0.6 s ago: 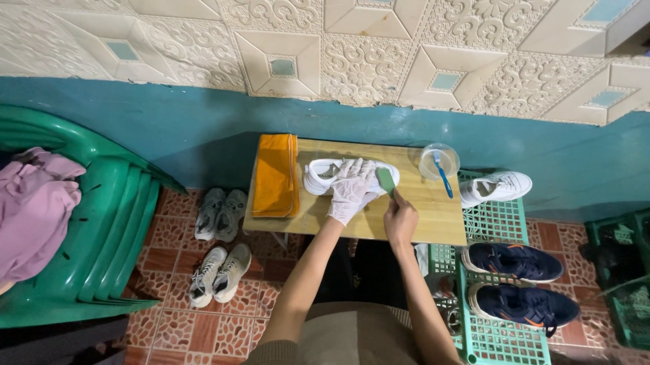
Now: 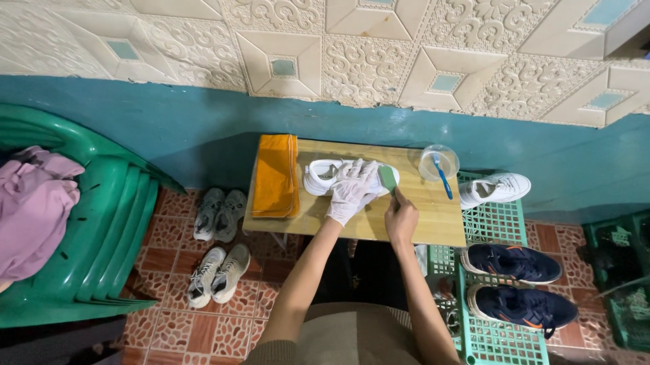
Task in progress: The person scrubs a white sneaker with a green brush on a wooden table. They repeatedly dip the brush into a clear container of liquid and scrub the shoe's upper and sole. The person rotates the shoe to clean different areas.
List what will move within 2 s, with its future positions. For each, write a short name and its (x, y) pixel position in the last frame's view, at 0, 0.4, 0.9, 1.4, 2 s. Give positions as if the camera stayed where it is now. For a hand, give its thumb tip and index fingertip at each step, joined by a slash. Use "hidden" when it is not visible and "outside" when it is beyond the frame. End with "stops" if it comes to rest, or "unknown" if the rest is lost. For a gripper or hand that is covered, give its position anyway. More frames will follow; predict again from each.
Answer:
green scrub brush: (389, 182) (388, 168) (388, 176) (399, 180) (402, 184)
right hand: (393, 200)/(395, 189) (389, 182)/(391, 172) (390, 191)/(392, 180) (399, 197)/(401, 186) (402, 199)/(404, 189)

